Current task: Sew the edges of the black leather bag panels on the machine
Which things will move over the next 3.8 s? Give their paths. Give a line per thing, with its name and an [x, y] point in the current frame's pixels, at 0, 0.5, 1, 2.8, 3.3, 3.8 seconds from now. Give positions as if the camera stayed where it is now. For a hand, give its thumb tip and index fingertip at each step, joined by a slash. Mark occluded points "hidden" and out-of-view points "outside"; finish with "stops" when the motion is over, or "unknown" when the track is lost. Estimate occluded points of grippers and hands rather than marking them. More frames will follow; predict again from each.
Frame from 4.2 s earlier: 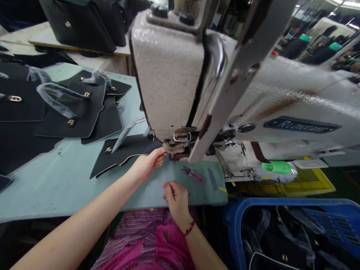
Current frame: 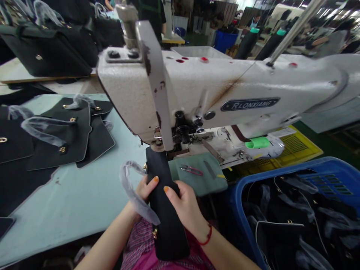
black leather bag panel with plastic-wrapped handle: [165, 201] [162, 209] [161, 204] [152, 172] [146, 164] [144, 160]
right hand: [167, 187]/[169, 196] [168, 192]/[170, 203] [167, 187]/[170, 199] [166, 154]/[168, 167] [165, 155]/[164, 166] [164, 154]/[162, 165]

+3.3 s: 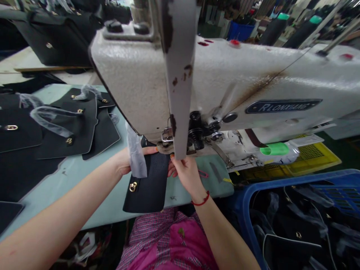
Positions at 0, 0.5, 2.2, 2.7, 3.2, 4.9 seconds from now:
black leather bag panel with plastic-wrapped handle: [151, 164] [148, 160] [145, 153] [146, 153] [155, 165] [154, 156]
right hand: [171, 155]/[169, 167] [170, 154]/[167, 165] [160, 157]/[156, 169] [157, 161]/[158, 175] [168, 164]/[174, 176] [168, 162]/[165, 169]

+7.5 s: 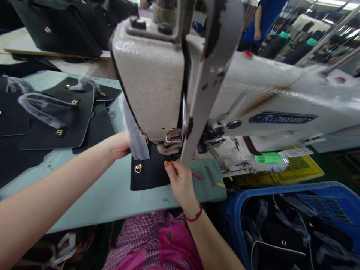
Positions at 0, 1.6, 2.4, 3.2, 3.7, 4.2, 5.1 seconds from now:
black leather bag panel with plastic-wrapped handle: [149, 145] [153, 153] [152, 150] [144, 142] [140, 139] [130, 157] [129, 168]
left hand: [150, 135]/[152, 130] [158, 181]/[154, 188] [162, 173]/[158, 185] [161, 155]/[160, 165] [161, 149]/[152, 160] [161, 152]/[166, 158] [130, 177]/[134, 151]
right hand: [167, 163]/[171, 177] [168, 181]/[162, 193] [168, 174]/[164, 187] [167, 158]/[162, 167] [164, 178]/[159, 185] [165, 178]/[162, 188] [159, 158]/[166, 174]

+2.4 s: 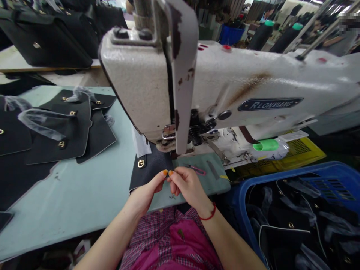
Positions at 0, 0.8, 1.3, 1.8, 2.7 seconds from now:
black leather bag panel with plastic-wrapped handle: [153, 150] [144, 144] [139, 141] [133, 159] [132, 170]
left hand: [165, 171]/[162, 183] [162, 154]/[162, 164] [162, 149]/[154, 160] [162, 151]/[168, 157] [135, 179]/[136, 153]
right hand: [170, 172]/[169, 184] [168, 156]/[164, 165] [168, 176]/[164, 183] [168, 176]/[167, 186] [160, 157]/[169, 172]

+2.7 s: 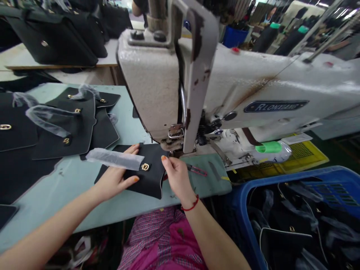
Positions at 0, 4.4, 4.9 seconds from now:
black leather bag panel with plastic-wrapped handle: [135, 168] hidden [131, 195]
right hand: [163, 156]/[171, 171] [163, 183]/[159, 194] [167, 184]/[165, 189]

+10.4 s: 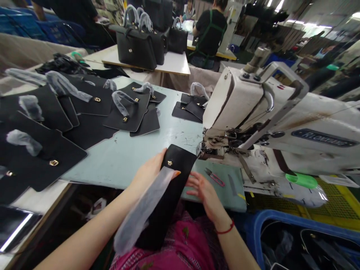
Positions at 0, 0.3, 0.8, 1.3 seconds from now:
black leather bag panel with plastic-wrapped handle: [163, 195] [164, 191] [156, 189] [146, 183]
left hand: [179, 174]/[170, 149] [169, 176]/[166, 151] [122, 194]/[143, 180] [107, 209]/[116, 194]
right hand: [197, 178]/[189, 173] [186, 183]/[180, 176] [185, 176]/[177, 167] unknown

